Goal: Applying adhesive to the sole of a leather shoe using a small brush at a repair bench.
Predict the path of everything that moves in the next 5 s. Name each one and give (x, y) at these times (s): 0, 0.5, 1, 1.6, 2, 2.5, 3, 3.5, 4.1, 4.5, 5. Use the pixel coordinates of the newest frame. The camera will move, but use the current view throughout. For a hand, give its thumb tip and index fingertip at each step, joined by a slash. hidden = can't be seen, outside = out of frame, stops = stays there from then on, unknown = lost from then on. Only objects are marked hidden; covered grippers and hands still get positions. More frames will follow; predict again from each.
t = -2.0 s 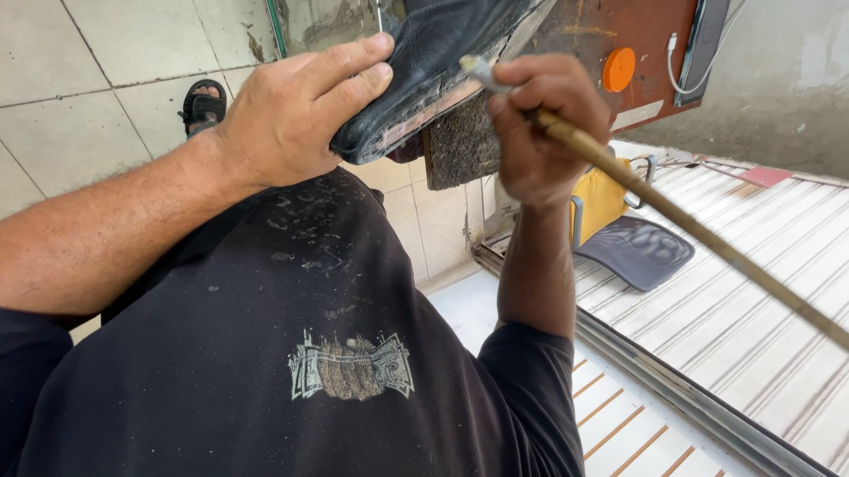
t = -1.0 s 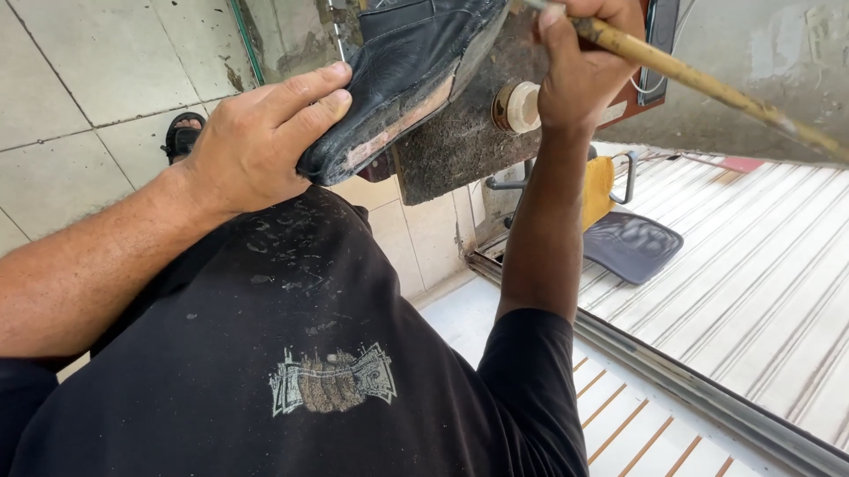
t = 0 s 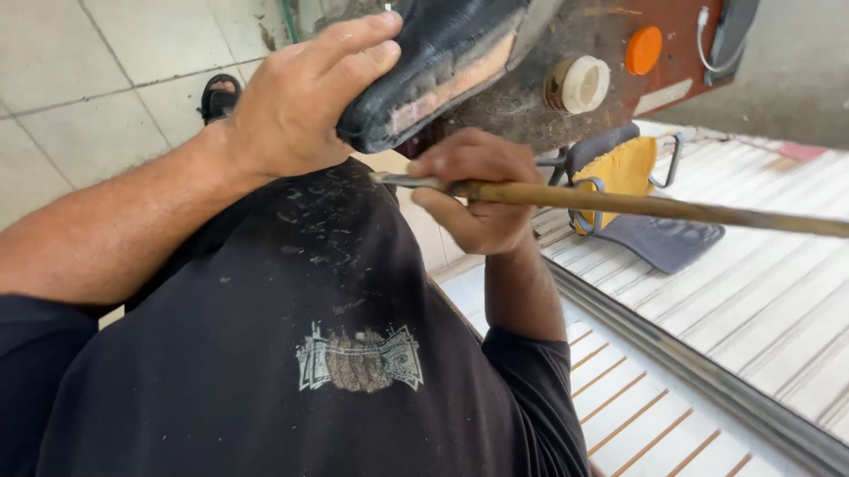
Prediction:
black leather shoe: (448, 50) (465, 39) (458, 35) (474, 74) (459, 63) (467, 59) (475, 60) (473, 65) stops
long wooden-handled brush: (617, 203) (760, 179) (683, 178) (660, 218) (653, 189) (664, 194) (643, 239) (678, 159) (719, 147) (737, 175) (709, 130)
left hand: (393, 118)/(390, 46) (412, 87)/outside (391, 96)/(392, 6) (408, 119)/(420, 58) (397, 117)/(413, 63) (393, 108)/(422, 60) (394, 107)/(433, 48) (393, 105)/(433, 57) (401, 102)/(423, 62) (374, 97)/(419, 65) (382, 102)/(419, 66)
right hand: (435, 174)/(459, 168) (611, 97)/(624, 92) (630, 122)/(647, 120) (588, 175)/(611, 174) (515, 110)/(532, 121) (512, 116)/(534, 124) (474, 167)/(502, 168) (533, 99)/(552, 106) (559, 70)/(581, 78) (574, 51)/(588, 59) (539, 77)/(564, 78)

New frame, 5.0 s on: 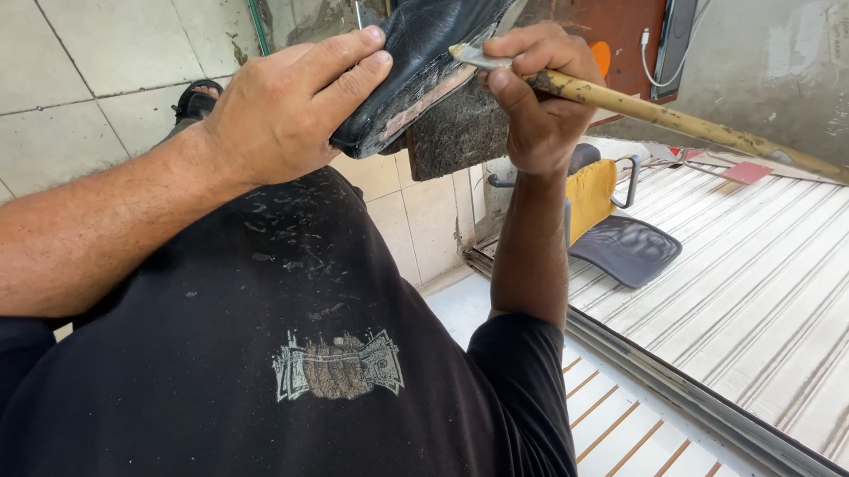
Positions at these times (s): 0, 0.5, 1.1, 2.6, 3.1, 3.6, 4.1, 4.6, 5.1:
black leather shoe: (431, 56) (438, 47) (456, 25) hidden hidden (265, 94) (228, 112) (128, 133) (167, 186)
long wooden-handled brush: (653, 114) (587, 220) (634, 162) (721, 165) (699, 153) (674, 186) (472, 159) (308, 191) (373, 273)
left hand: (348, 94)/(383, 55) (358, 96)/(387, 43) (401, 93)/(415, 2) unknown
right hand: (498, 66)/(521, 67) (413, 168)/(423, 176) (485, 108)/(513, 102) (587, 108)/(599, 104) (590, 96)/(607, 94) (662, 124)/(616, 114) (295, 152)/(312, 138) (118, 166)/(156, 140) (186, 238)/(217, 224)

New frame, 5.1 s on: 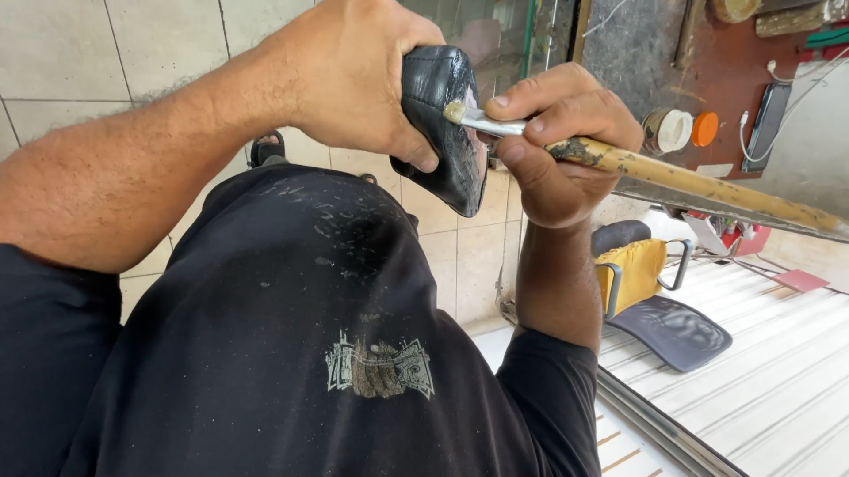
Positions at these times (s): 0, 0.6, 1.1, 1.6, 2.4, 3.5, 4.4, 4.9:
black leather shoe: (444, 126) (483, 128) (496, 98) (476, 98) (466, 92) (474, 95) (487, 93) (446, 96)
long wooden-handled brush: (650, 170) (699, 178) (676, 166) (672, 168) (638, 175) (695, 171) (664, 172) (690, 166)
left hand: (432, 173)/(421, 107) (469, 178)/(474, 119) (465, 111)/(475, 92) (432, 121)/(443, 104) (435, 118)/(444, 99) (440, 137)/(434, 102) (452, 115)/(461, 95) (446, 134)/(449, 51)
right hand: (507, 140)/(530, 135) (549, 183)/(571, 179) (549, 138)/(575, 134) (546, 112)/(571, 119) (512, 170)/(541, 156) (550, 117)/(574, 128) (546, 147)/(569, 140) (543, 145)/(570, 140)

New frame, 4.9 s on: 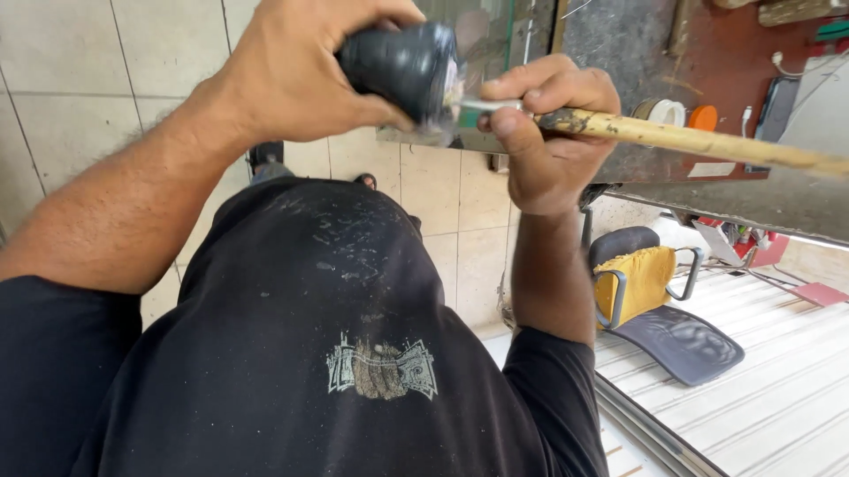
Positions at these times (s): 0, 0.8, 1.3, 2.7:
black leather shoe: (411, 73) (460, 102) (478, 113) (533, 92)
long wooden-handled brush: (650, 134) (822, 231) (789, 171) (714, 199)
right hand: (499, 115)/(528, 110) (726, 171)/(731, 167) (683, 130)/(690, 135) (668, 118)/(683, 124)

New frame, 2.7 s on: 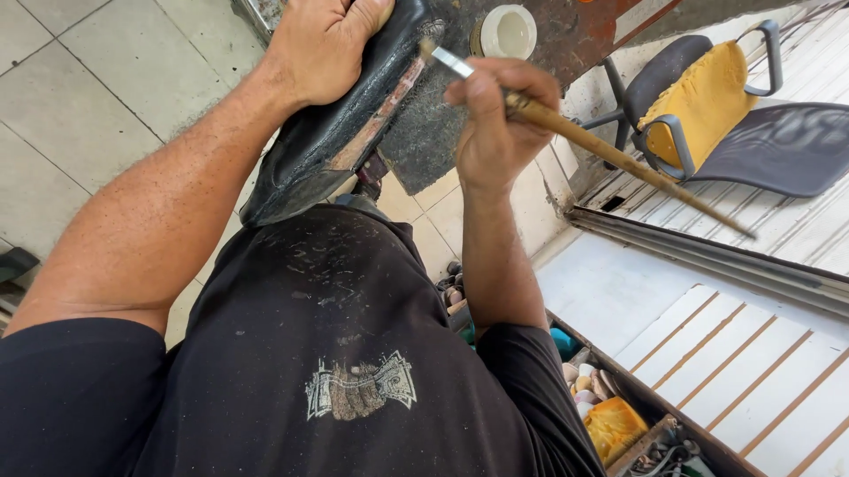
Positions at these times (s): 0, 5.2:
black leather shoe: (345, 119) outside
long wooden-handled brush: (590, 143) (617, 130)
left hand: outside/(345, 27) (193, 69)/outside
right hand: (480, 75)/(499, 75) (400, 4)/(422, 10)

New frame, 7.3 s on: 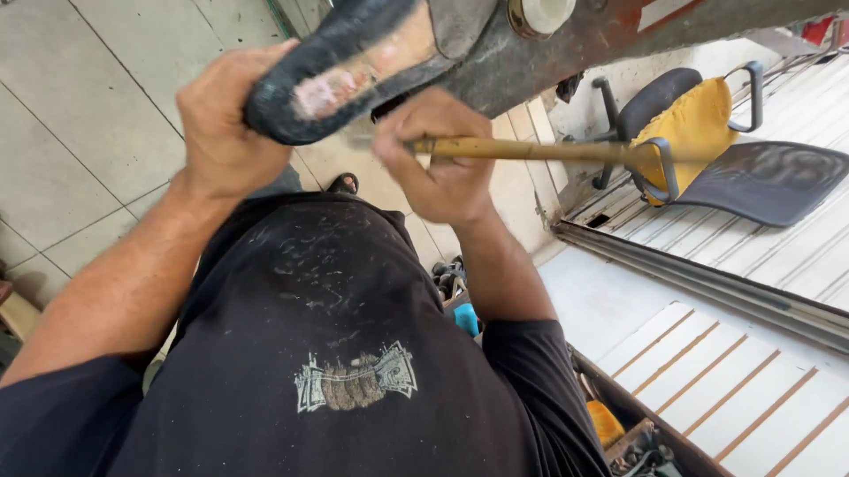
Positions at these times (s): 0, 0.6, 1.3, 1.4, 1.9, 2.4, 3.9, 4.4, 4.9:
black leather shoe: (385, 56) (319, 82) (327, 89) (332, 95) (335, 93) (335, 89) (324, 93) (339, 59) (368, 64)
long wooden-handled brush: (550, 151) (748, 25) (603, 76) (595, 65) (558, 43) (484, 158) (500, 25) (438, 64) (520, 116)
left hand: (298, 93)/(291, 64) (241, 149)/(209, 76) (255, 155)/(231, 100) (256, 153)/(235, 111) (272, 155)/(244, 132) (268, 145)/(256, 142) (251, 151)/(235, 132) (274, 119)/(266, 129) (293, 134)/(293, 134)
right hand: (398, 124)/(398, 148) (564, 11)/(573, 6) (498, 43)/(481, 56) (451, 59)/(458, 51) (434, 24)/(447, 31) (309, 134)/(315, 138) (370, 18)/(329, 7) (326, 83)/(334, 90) (373, 109)/(390, 129)

